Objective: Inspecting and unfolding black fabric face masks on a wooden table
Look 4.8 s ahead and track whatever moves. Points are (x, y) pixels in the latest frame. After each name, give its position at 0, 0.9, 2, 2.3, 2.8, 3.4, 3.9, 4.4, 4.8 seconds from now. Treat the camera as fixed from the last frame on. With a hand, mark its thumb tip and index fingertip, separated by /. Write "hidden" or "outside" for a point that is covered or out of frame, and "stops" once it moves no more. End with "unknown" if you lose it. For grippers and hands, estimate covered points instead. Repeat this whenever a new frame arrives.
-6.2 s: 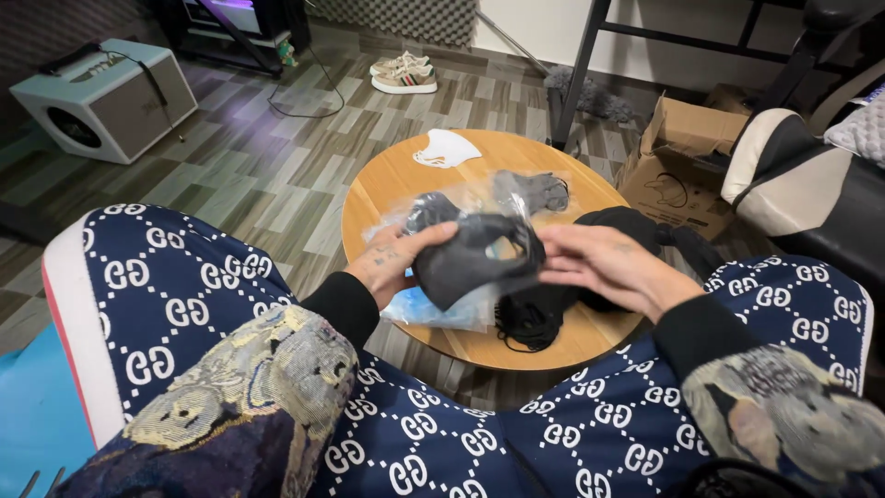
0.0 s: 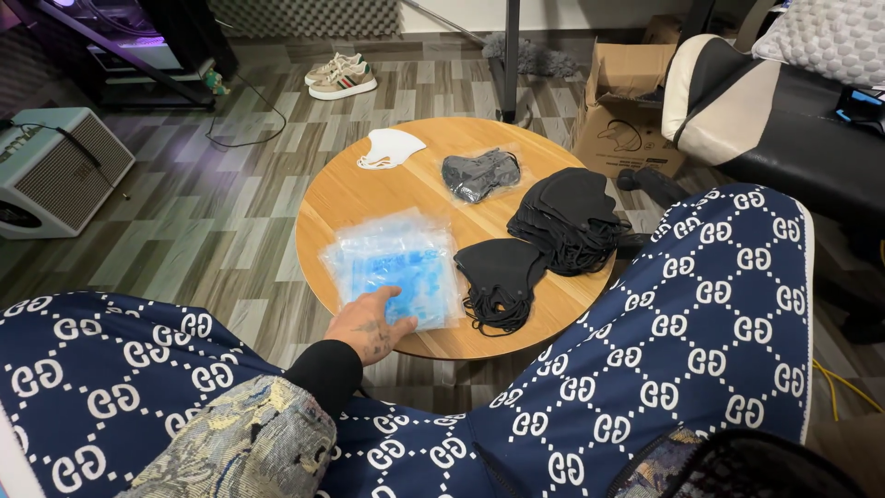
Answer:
stack of black face masks: (570, 210) (570, 210) (570, 210) (570, 210) (532, 218) (504, 276) (492, 306) (493, 299) (487, 287)
left hand: (412, 317)/(395, 291) (410, 322)/(391, 299) (413, 290)/(403, 272) (435, 234)/(426, 231) (433, 183)/(428, 200) (430, 243)/(396, 236) (518, 315)/(498, 307) (451, 319)/(419, 303) (429, 305)/(402, 270)

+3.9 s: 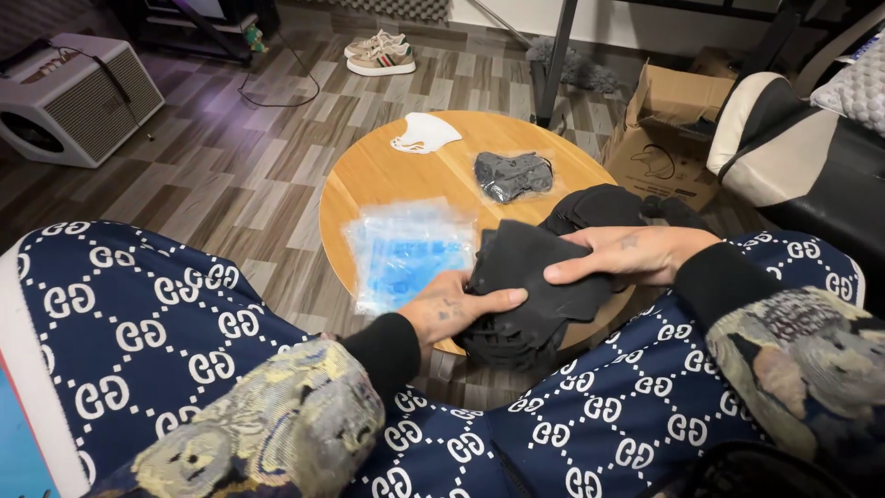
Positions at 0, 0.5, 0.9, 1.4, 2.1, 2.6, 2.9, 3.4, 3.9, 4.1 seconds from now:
stack of black face masks: (532, 284) (534, 277) (520, 271) (534, 340) stops
black fabric face mask: hidden hidden hidden hidden (530, 258) (548, 254) (514, 275) (449, 284) stops
left hand: (544, 301)/(521, 295) (469, 301)/(437, 282) (449, 285)/(427, 248) (430, 274)/(433, 254) (431, 276)/(442, 272) (447, 284)/(453, 274) (470, 256)/(459, 251) (448, 264)/(443, 277) (449, 267)/(443, 278) (445, 267)/(434, 269)
right hand: (536, 282)/(528, 277) (547, 272)/(533, 256) (533, 265)/(530, 231) (552, 234)/(561, 209) (553, 270)/(559, 238) (577, 242)/(581, 230) (546, 253)/(545, 241) (534, 259)/(535, 245) (550, 276)/(563, 241) (554, 272)/(567, 239)

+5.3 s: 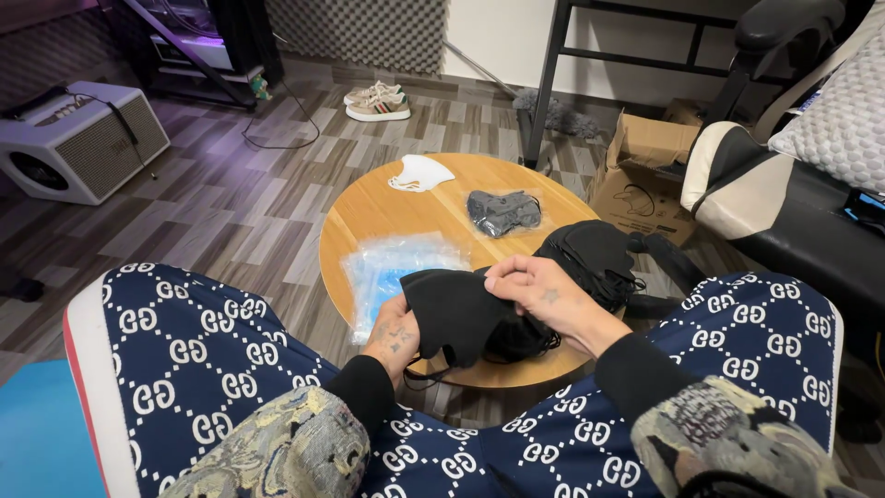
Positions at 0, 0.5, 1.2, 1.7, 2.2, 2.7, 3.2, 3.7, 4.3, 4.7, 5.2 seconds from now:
black fabric face mask: hidden hidden hidden hidden (514, 285) (518, 286) (519, 283) (558, 264) (458, 313) (459, 313) (466, 309)
left hand: (435, 277)/(450, 291) (445, 273)/(449, 291) (416, 262)/(439, 262) (440, 297)/(433, 310) (435, 296)/(424, 306) (432, 299)/(422, 308) (433, 300)/(424, 308) (439, 289)/(432, 300) (458, 294)/(455, 304) (429, 257)/(446, 289) (418, 269)/(435, 265)
right hand: (489, 290)/(487, 284) (479, 287)/(482, 281) (485, 280)/(471, 287) (496, 276)/(489, 270) (532, 298)/(544, 262) (548, 277)/(554, 268) (562, 268)/(561, 262) (581, 257)/(579, 246) (483, 291)/(486, 284) (485, 290)/(491, 285) (495, 284)/(484, 292)

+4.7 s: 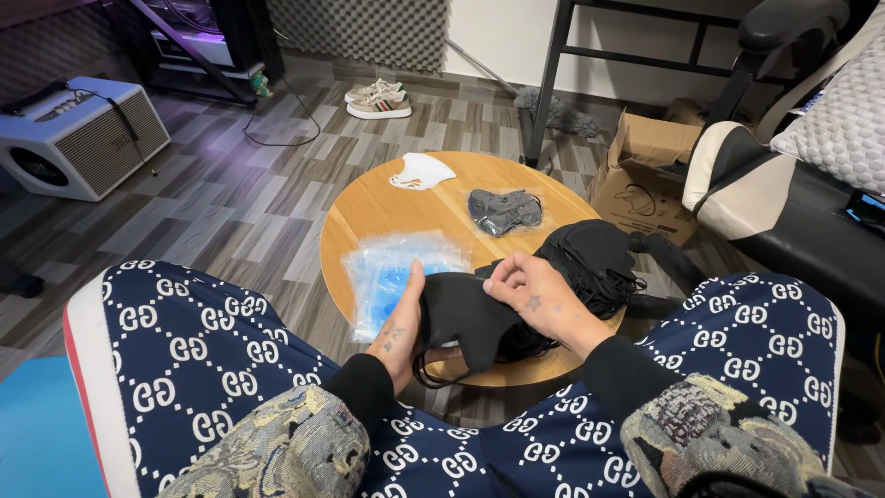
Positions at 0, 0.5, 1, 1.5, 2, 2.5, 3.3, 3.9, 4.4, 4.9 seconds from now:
black fabric face mask: hidden hidden hidden hidden (518, 284) (533, 280) (460, 315) (467, 315) (469, 311) (470, 320)
left hand: (434, 256)/(450, 288) (423, 268)/(439, 264) (428, 271)/(442, 266) (444, 299)/(439, 315) (444, 299)/(435, 311) (447, 292)/(438, 306) (468, 296)/(467, 317) (456, 284)/(460, 314) (425, 270)/(439, 268) (463, 295)/(461, 314)
right hand: (489, 290)/(494, 285) (499, 284)/(488, 291) (492, 285)/(477, 297) (502, 275)/(499, 271) (537, 301)/(550, 262) (556, 263)/(553, 259) (477, 296)/(481, 288) (483, 285)/(481, 289) (488, 281)/(473, 291) (481, 277)/(474, 284)

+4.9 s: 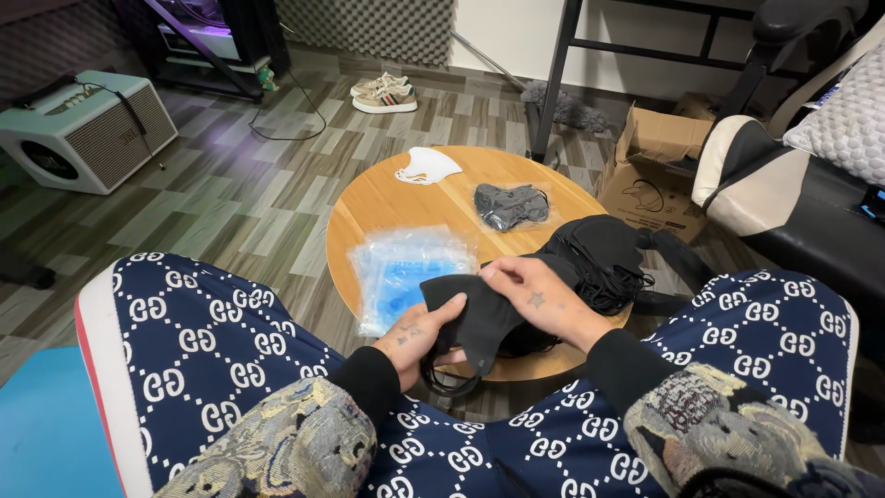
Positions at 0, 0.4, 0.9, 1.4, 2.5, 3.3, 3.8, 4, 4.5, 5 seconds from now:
black fabric face mask: (476, 315) (456, 309) (458, 314) (457, 311) hidden hidden hidden hidden hidden hidden
black fabric face mask: hidden (524, 282) (524, 282) (541, 269) (464, 311) (474, 306) (471, 303) (474, 306) (454, 308) (455, 308)
left hand: (469, 290)/(467, 309) (447, 289)/(441, 303) (448, 292)/(435, 307) (445, 292)/(437, 306) (463, 274)/(464, 293) (431, 259)/(446, 254) (431, 249)/(453, 263) (476, 287)/(478, 307) (444, 292)/(434, 307) (444, 293)/(437, 304)
right hand: (487, 272)/(480, 280) (539, 296)/(549, 262) (552, 286)/(565, 265) (569, 257)/(564, 247) (484, 294)/(492, 284) (496, 277)/(484, 286) (489, 271)/(474, 283) (481, 266)/(474, 274) (538, 300)/(549, 262) (548, 291)/(563, 254)

